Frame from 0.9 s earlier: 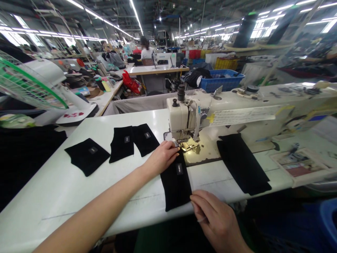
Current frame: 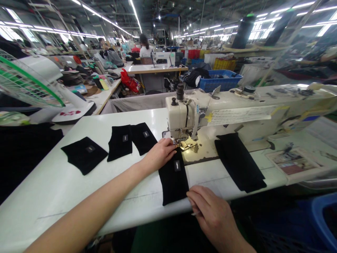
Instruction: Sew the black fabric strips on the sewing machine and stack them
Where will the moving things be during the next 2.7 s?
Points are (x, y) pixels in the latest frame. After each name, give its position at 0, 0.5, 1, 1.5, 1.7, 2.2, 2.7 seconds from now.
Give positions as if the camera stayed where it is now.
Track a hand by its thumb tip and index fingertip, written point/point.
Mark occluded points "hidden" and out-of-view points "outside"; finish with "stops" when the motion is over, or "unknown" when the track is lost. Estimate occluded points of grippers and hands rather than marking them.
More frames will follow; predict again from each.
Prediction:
black fabric piece with label: (174, 176) (172, 173) (172, 171) (171, 162) (170, 158) (169, 149) (165, 140)
small thread snips: (196, 214) (199, 224) (197, 217) (192, 198) (190, 189) (188, 179) hidden
left hand: (176, 151)/(178, 149) (183, 207)/(188, 200) (178, 207)/(188, 198) (179, 194)/(186, 186) (179, 187)/(185, 179) (178, 172)/(182, 168) (175, 159)/(180, 157)
right hand: (200, 202)/(187, 198) (204, 211)/(187, 197) (203, 207)/(185, 196) (196, 192)/(183, 184) (193, 185)/(183, 178) (190, 174)/(183, 171) (216, 172)/(204, 165)

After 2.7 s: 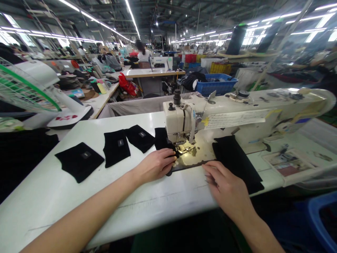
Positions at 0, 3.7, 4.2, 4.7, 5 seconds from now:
black fabric piece with label: (80, 161) (53, 144) (63, 141) stops
black fabric piece with label: (116, 148) (83, 138) (87, 140) stops
black fabric piece with label: (140, 138) (109, 136) stops
black fabric piece with label: (164, 144) (164, 138) (162, 134) stops
black fabric piece with label: (237, 163) hidden hidden (235, 196) (196, 197)
small thread snips: hidden hidden hidden (282, 210) (218, 204)
left hand: (173, 163)/(178, 161) (102, 133)/(93, 123) (169, 150)/(169, 139) (168, 146)/(169, 143) (185, 163)/(186, 169)

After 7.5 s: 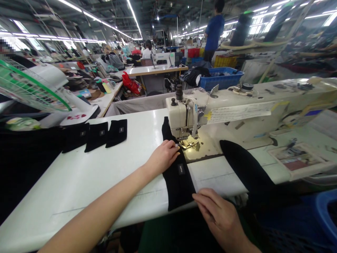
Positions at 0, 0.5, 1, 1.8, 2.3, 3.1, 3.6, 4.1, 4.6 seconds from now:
black fabric piece with label: (178, 179) (177, 176) (177, 175) (175, 171) (175, 169) (173, 156) (171, 147) (169, 140) (165, 134)
black fabric piece with label: (246, 167) (246, 167) (246, 167) (246, 167) (246, 167) (246, 167) (246, 167) (246, 167) (240, 162)
left hand: (179, 153)/(179, 153) (178, 150)/(180, 148) (178, 150)/(180, 147) (188, 196)/(189, 196) (186, 204)/(192, 196) (183, 183)/(188, 178) (180, 173)/(185, 168) (179, 162)/(183, 159) (177, 154)/(180, 152)
right hand: (205, 204)/(191, 199) (201, 199)/(192, 196) (201, 198)/(192, 197) (207, 204)/(192, 193) (207, 203)/(190, 191) (196, 181)/(186, 175) (192, 171)/(184, 166) (212, 170)/(201, 164) (244, 169)/(237, 161)

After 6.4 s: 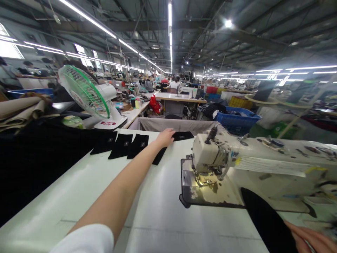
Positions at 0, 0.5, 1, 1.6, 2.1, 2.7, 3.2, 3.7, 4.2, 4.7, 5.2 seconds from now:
black fabric piece with label: (160, 153) (155, 152) (155, 152) (153, 151) (151, 143) stops
black fabric piece with label: (182, 136) (182, 143) (178, 146) (174, 154) (163, 144) (169, 143) stops
black fabric piece with label: (267, 223) (267, 223) (267, 223) (267, 223) (267, 223) (243, 209) (267, 216) (287, 223) outside (206, 236) (196, 228)
small thread snips: hidden hidden hidden hidden hidden (255, 244) outside outside outside outside outside
left hand: (172, 137)/(173, 134) (178, 146)/(177, 140) (176, 146)/(174, 140) (175, 158)/(172, 150) (170, 151)/(170, 148) (236, 206)/(233, 212) (255, 193)/(251, 194) unknown

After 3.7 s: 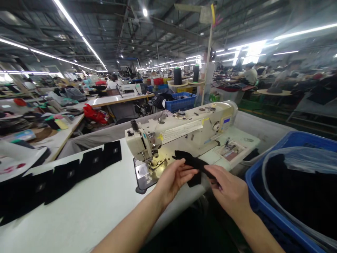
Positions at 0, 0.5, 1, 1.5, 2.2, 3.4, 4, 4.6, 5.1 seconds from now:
black fabric piece with label: (193, 164) (178, 201) (154, 209) (149, 209) (145, 200) (144, 197) (141, 194) (140, 185) (138, 177)
small thread snips: (216, 185) (212, 182) (194, 202) (181, 229) (172, 222) (168, 219) (173, 229) (168, 212) (163, 201)
right hand: (211, 176)/(204, 166) (197, 179)/(197, 177) (180, 210)/(183, 215) (170, 230)/(164, 227) (172, 216)/(161, 217) (174, 215)/(161, 215) (173, 217)/(161, 214) (171, 208)/(159, 203) (166, 198)/(157, 195)

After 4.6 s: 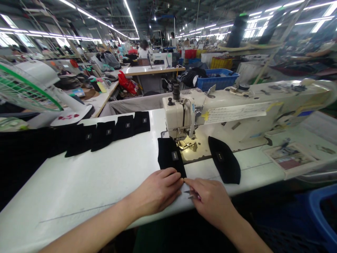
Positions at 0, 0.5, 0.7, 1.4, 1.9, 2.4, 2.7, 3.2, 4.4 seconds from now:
black fabric piece with label: (171, 161) (169, 152) (169, 150) (165, 143) (163, 137) (161, 132) (161, 131) (160, 131) (97, 172)
black fabric piece with label: (224, 160) (224, 160) (224, 160) (225, 160) (225, 156) (226, 156) (226, 156) (225, 161) (178, 193)
small thread snips: (193, 195) (188, 182) (187, 178) (235, 187) (246, 183) (250, 182) (252, 182) (253, 191) (215, 186)
left hand: (181, 191)/(185, 184) (179, 181)/(183, 176) (178, 177)/(182, 172) (175, 165)/(180, 160) (175, 157)/(178, 154) (174, 151)/(177, 149) (173, 150)/(177, 149) (172, 149)/(177, 147) (169, 163)/(178, 162)
right hand: (196, 192)/(184, 182) (192, 180)/(182, 174) (191, 176)/(181, 170) (228, 183)/(227, 175) (239, 178)/(238, 176) (242, 178)/(241, 174) (245, 178)/(244, 175) (238, 186)/(235, 176) (196, 188)/(193, 182)

